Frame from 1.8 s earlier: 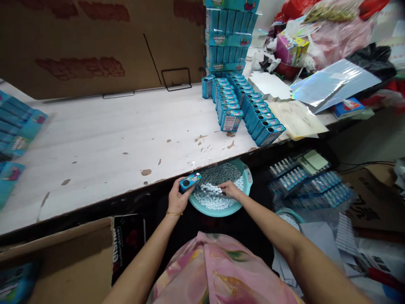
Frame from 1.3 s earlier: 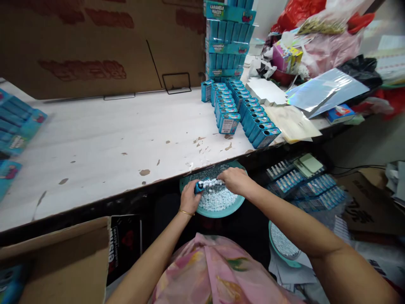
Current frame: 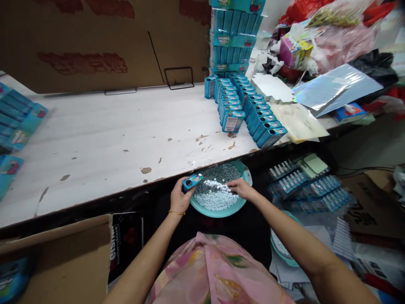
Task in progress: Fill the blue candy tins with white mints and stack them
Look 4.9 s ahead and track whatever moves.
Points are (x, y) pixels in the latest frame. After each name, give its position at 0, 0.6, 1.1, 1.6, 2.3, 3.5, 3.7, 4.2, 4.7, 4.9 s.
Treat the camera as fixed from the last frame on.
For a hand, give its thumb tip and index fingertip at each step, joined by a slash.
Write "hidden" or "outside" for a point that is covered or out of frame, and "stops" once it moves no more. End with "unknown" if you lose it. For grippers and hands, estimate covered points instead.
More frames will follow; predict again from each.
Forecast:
metal scoop: (217, 185) (213, 184) (214, 190) (218, 187) (221, 179) (209, 186) (210, 185) (229, 180) (203, 177) (216, 148)
blue candy tin: (192, 182) (203, 187) (196, 183) (196, 183) (200, 185) (199, 188) (201, 187) (202, 188) (207, 184) (218, 158)
left hand: (195, 186)/(190, 178) (203, 191)/(204, 181) (196, 189)/(193, 181) (196, 188)/(192, 179) (200, 192)/(198, 183) (201, 192)/(200, 182) (200, 192)/(200, 182) (195, 195)/(200, 183) (208, 184)/(206, 172) (216, 173)/(204, 152)
right hand: (228, 190)/(221, 187) (226, 182)/(224, 185) (221, 191)/(217, 192) (230, 189)/(223, 186) (236, 179)/(229, 181) (223, 184)/(219, 186) (223, 184)/(221, 188) (241, 180)/(236, 178) (218, 183)/(208, 168) (231, 155)/(223, 146)

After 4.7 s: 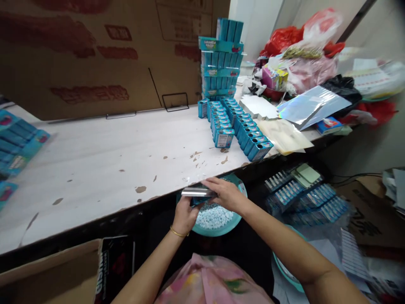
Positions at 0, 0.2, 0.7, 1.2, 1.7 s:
metal scoop: (197, 193) (209, 164) (212, 161) (207, 174) (213, 170)
blue candy tin: (201, 199) (211, 173) (223, 146) stops
left hand: (202, 200)/(200, 188) (209, 188)/(197, 168) (194, 165)/(190, 155) (200, 113)/(193, 107) (206, 103)/(200, 101)
right hand: (211, 198)/(202, 183) (223, 170)/(215, 162) (225, 159)/(219, 155) (219, 171)/(215, 167) (216, 168)/(215, 165)

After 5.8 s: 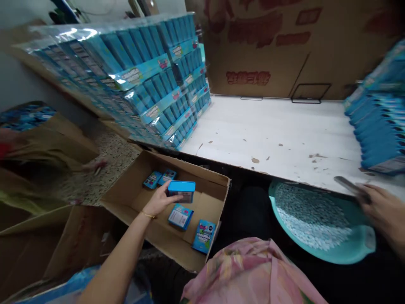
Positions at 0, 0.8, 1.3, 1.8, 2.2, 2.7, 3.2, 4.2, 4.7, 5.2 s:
metal scoop: (350, 187) (336, 208) (322, 206) (311, 203) (317, 216) (292, 212) (329, 205) (299, 209) (317, 212) (325, 202)
blue candy tin: (182, 191) (305, 210) (281, 205) (283, 202) (281, 202) (281, 201) (294, 193) (285, 190) (287, 191) (300, 202)
left hand: (182, 196)/(178, 187) (297, 206)/(285, 195) (290, 203)/(283, 198) (286, 200)/(285, 195) (285, 200)/(282, 196) (287, 199)/(280, 194) (296, 201)/(292, 189) (287, 196)/(279, 185) (289, 197)/(283, 186) (298, 207)/(301, 198)
right hand: (350, 190)/(347, 187) (312, 217)/(321, 203) (332, 216)/(322, 220) (310, 215)/(308, 215) (330, 225)/(320, 222) (302, 220)/(291, 213) (353, 218)/(335, 209) (312, 222)/(303, 220) (339, 226)/(324, 217) (342, 207)/(332, 204)

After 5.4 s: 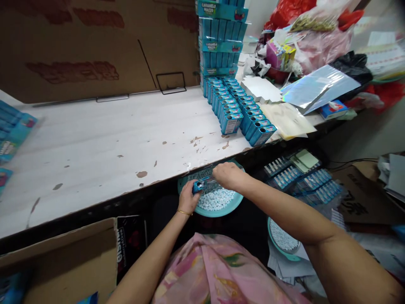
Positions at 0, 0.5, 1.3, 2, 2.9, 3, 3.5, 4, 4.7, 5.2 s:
metal scoop: (209, 180) (209, 187) (208, 182) (214, 180) (215, 185) (212, 182) (205, 183) (212, 180) (213, 174) (215, 190)
blue candy tin: (199, 186) (185, 186) (198, 187) (191, 187) (192, 185) (193, 187) (198, 188) (198, 185) (184, 186) (195, 188)
left hand: (200, 190)/(199, 182) (189, 192)/(182, 184) (198, 191)/(198, 182) (191, 192)/(187, 184) (192, 191)/(187, 182) (195, 191)/(192, 182) (197, 193)/(199, 183) (196, 191)/(197, 181) (188, 193)/(181, 183) (197, 192)/(193, 183)
right hand: (219, 176)/(216, 176) (218, 191)/(215, 193) (222, 179)/(216, 182) (226, 182)/(221, 183) (227, 185)/(219, 184) (224, 181)/(216, 181) (215, 179)/(211, 178) (225, 176)/(221, 178) (224, 176)/(221, 176) (223, 189)/(221, 192)

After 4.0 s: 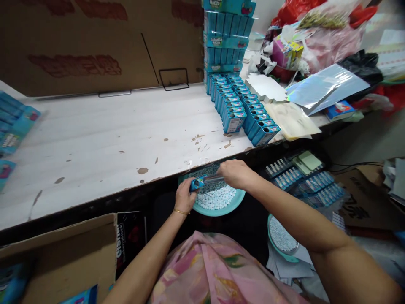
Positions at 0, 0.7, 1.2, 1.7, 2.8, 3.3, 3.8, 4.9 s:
metal scoop: (213, 179) (214, 173) (215, 188) (213, 184) (236, 120) (205, 194) (214, 190) (212, 181)
blue candy tin: (198, 183) (184, 184) (196, 186) (192, 187) (234, 130) stops
blue candy tin: (82, 297) (82, 297) (82, 297) (82, 297) hidden outside hidden (159, 257)
left hand: (196, 190)/(197, 180) (189, 191)/(181, 181) (198, 191)/(193, 182) (191, 192)/(189, 183) unknown
right hand: (226, 175)/(222, 177) (224, 176)/(222, 175) (223, 188)/(221, 191) (224, 185)/(220, 188) (245, 124)/(238, 114) (212, 201)/(210, 197) (220, 195)/(217, 193) (222, 188)/(220, 189)

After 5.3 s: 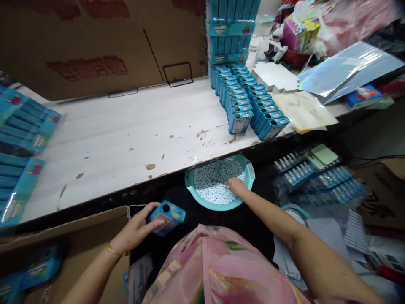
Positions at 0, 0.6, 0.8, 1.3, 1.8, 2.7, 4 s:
metal scoop: (224, 183) (219, 178) (221, 172) (215, 177) (226, 174) (219, 176) (221, 176)
blue candy tin: (166, 217) (190, 181) (200, 178) (207, 181) (201, 177) (201, 179) (197, 176)
left hand: (163, 221)/(167, 209) (191, 187)/(186, 179) (201, 183)/(197, 175) (207, 185)/(207, 176) (200, 183)/(198, 175) (202, 183)/(200, 174) (198, 182)/(194, 173)
right hand: (230, 185)/(227, 186) (230, 181)/(225, 179) (233, 176)/(228, 175) (226, 173)/(222, 172) (236, 176)/(230, 175) (234, 177)/(226, 179) (232, 179)/(228, 180)

